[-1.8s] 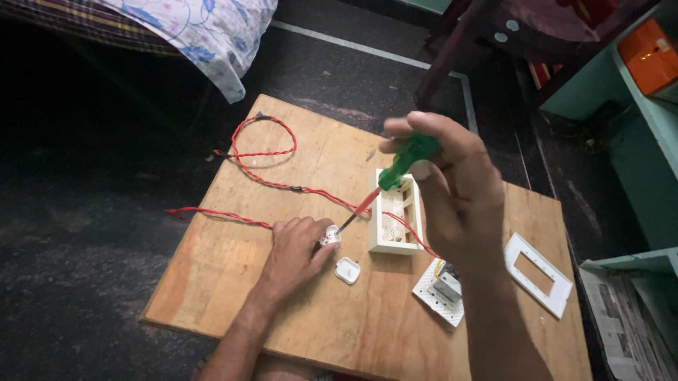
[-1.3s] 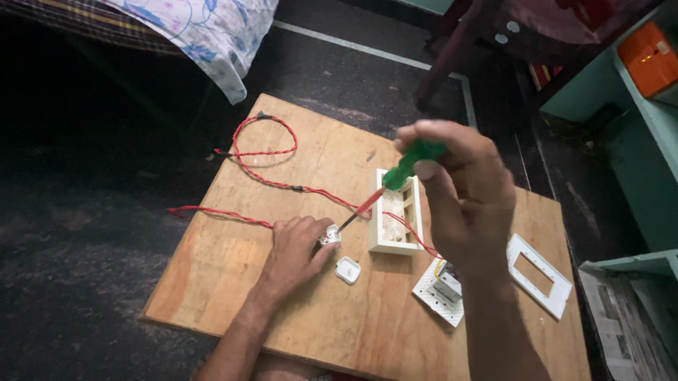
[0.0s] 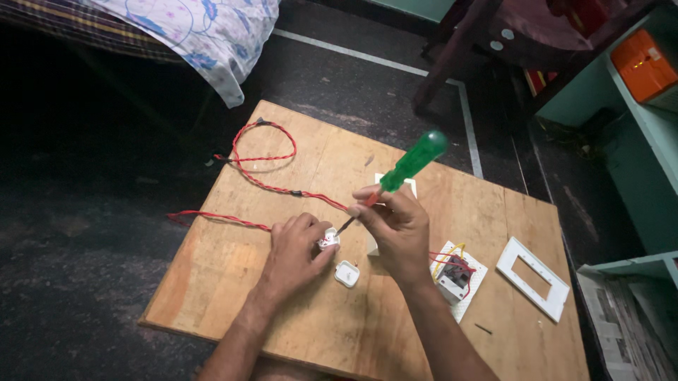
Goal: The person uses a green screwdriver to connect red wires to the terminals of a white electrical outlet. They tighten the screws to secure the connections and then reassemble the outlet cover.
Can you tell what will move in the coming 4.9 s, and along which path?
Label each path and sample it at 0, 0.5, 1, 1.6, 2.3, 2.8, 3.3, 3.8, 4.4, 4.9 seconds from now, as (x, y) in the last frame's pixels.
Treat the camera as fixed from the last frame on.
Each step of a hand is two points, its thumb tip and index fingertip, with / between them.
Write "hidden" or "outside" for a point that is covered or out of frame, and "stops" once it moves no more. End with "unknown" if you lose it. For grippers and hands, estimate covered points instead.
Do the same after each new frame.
green-handled screwdriver: (388, 185) (389, 181) (387, 168) (351, 198) (344, 203) (346, 237) (252, 210) (338, 175) (404, 204) (396, 204)
white plug with red wire: (328, 239) (329, 239) (329, 238) (331, 237) (327, 237) (327, 235) (327, 232) (327, 232) (327, 232) (327, 223)
left hand: (335, 249)/(331, 231) (335, 248)/(331, 230) (336, 250)/(332, 230) (335, 250)/(330, 230) (331, 248)/(326, 226) (325, 223)/(334, 237) (218, 186)/(243, 194) (343, 141)/(352, 156) (317, 244)/(294, 235) (336, 231)/(323, 204)
right hand: (355, 209)/(361, 194) (357, 208)/(362, 185) (365, 205)/(365, 185) (349, 221)/(362, 230) (351, 232)/(353, 227) (355, 266)/(359, 264) (387, 274)/(390, 270) (377, 265)/(374, 265) (388, 244)/(385, 242) (381, 250)/(379, 246)

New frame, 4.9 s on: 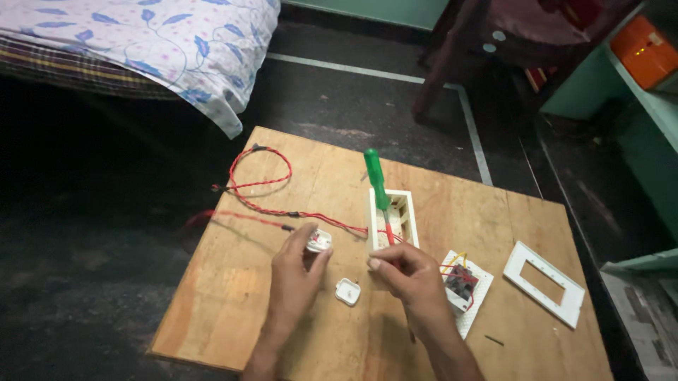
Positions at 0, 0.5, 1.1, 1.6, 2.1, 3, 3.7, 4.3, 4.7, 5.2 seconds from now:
green-handled screwdriver: (386, 217) (365, 176) (380, 176) (385, 180) (391, 175) (383, 181) (378, 184) stops
white plug with red wire: (319, 241) (339, 217) (346, 206) (349, 208) (352, 211) stops
left hand: (329, 249)/(315, 223) (341, 228)/(337, 203) (335, 204)/(346, 194) (342, 214)/(349, 194) (347, 219)/(352, 197) (351, 223)/(355, 201) stops
right hand: (374, 265)/(372, 260) (355, 222)/(354, 219) (366, 221)/(364, 217) (368, 228)/(365, 222) (368, 223)/(364, 216) (371, 224)/(366, 217) (368, 226)/(366, 218) (366, 225)/(368, 219) stops

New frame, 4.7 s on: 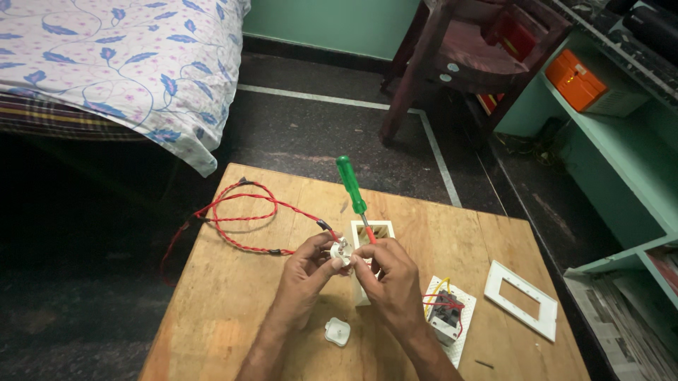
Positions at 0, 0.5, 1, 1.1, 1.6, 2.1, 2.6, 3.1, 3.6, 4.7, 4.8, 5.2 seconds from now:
green-handled screwdriver: (363, 218) (360, 217) (371, 214) (364, 216) (471, 171) (438, 173) (430, 176) (430, 177) (424, 177) (422, 182) (416, 175) (419, 183)
white plug with red wire: (341, 252) (341, 251) (341, 250) (340, 251) (331, 246) stops
left hand: (340, 260)/(341, 237) (341, 261)/(342, 237) (338, 259)/(340, 235) (337, 258)/(339, 235) (322, 250)/(330, 236) stops
right hand: (354, 259)/(356, 255) (352, 259)/(357, 258) (360, 258)/(360, 249) (356, 260)/(357, 251) (433, 213)/(434, 197) (400, 201)/(396, 184) (397, 204)/(391, 188) (397, 204)/(392, 189) (389, 209)/(391, 197) (382, 209)/(385, 201) (388, 208)/(382, 195) (381, 212)/(385, 202)

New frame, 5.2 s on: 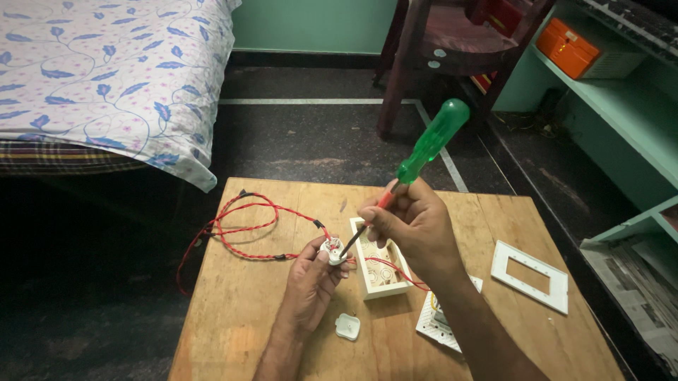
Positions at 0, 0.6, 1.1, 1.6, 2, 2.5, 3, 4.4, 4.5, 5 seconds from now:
green-handled screwdriver: (404, 177) (400, 168) (406, 173) (413, 178) (407, 176) (407, 176) (413, 177) (428, 177) stops
right hand: (369, 209)/(373, 199) (378, 205)/(371, 199) (376, 205)/(375, 201) (378, 206)/(376, 200) (375, 210)/(371, 206) (374, 211)/(374, 209) (372, 212)/(378, 208) (383, 211)/(381, 194) stops

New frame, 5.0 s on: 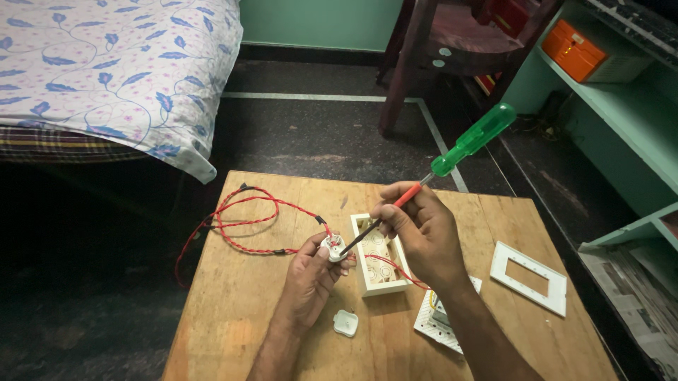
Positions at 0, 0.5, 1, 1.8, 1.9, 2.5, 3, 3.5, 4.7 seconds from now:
green-handled screwdriver: (432, 176) (428, 184) (427, 190) (396, 191) (392, 193) (392, 196) (380, 235) (377, 238) (402, 231)
white plug with red wire: (334, 248) (329, 246) (329, 247) (330, 249) (329, 249) (327, 251) (322, 255) stops
left hand: (324, 247)/(336, 236) (321, 248)/(331, 239) (320, 247)/(331, 240) (317, 247)/(329, 240) (317, 248)/(329, 240) (313, 246)/(332, 241) (308, 244)/(327, 241) (308, 246)/(323, 244) (312, 245)/(332, 247)
right hand: (384, 208)/(384, 197) (377, 218)/(376, 212) (374, 222)/(376, 217) (337, 190)/(397, 118) (336, 185)/(411, 107) (421, 170)/(448, 130) (464, 192)/(416, 222) (450, 215)/(410, 215) (498, 187)/(450, 225)

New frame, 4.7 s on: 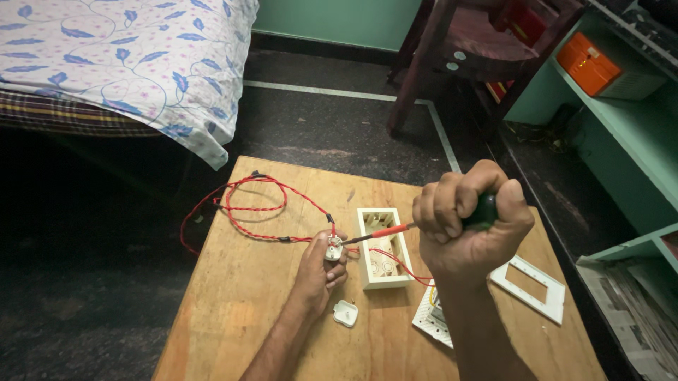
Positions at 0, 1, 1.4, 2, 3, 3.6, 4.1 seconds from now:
green-handled screwdriver: (420, 222) (418, 207) (416, 214) (409, 222) (422, 210) (396, 221) (394, 221)
right hand: (518, 184)/(467, 219) (517, 153)/(467, 187) (506, 162)/(465, 205) (501, 177)/(452, 214) (536, 179)/(471, 199) (489, 168)/(436, 215) (479, 165)/(433, 215)

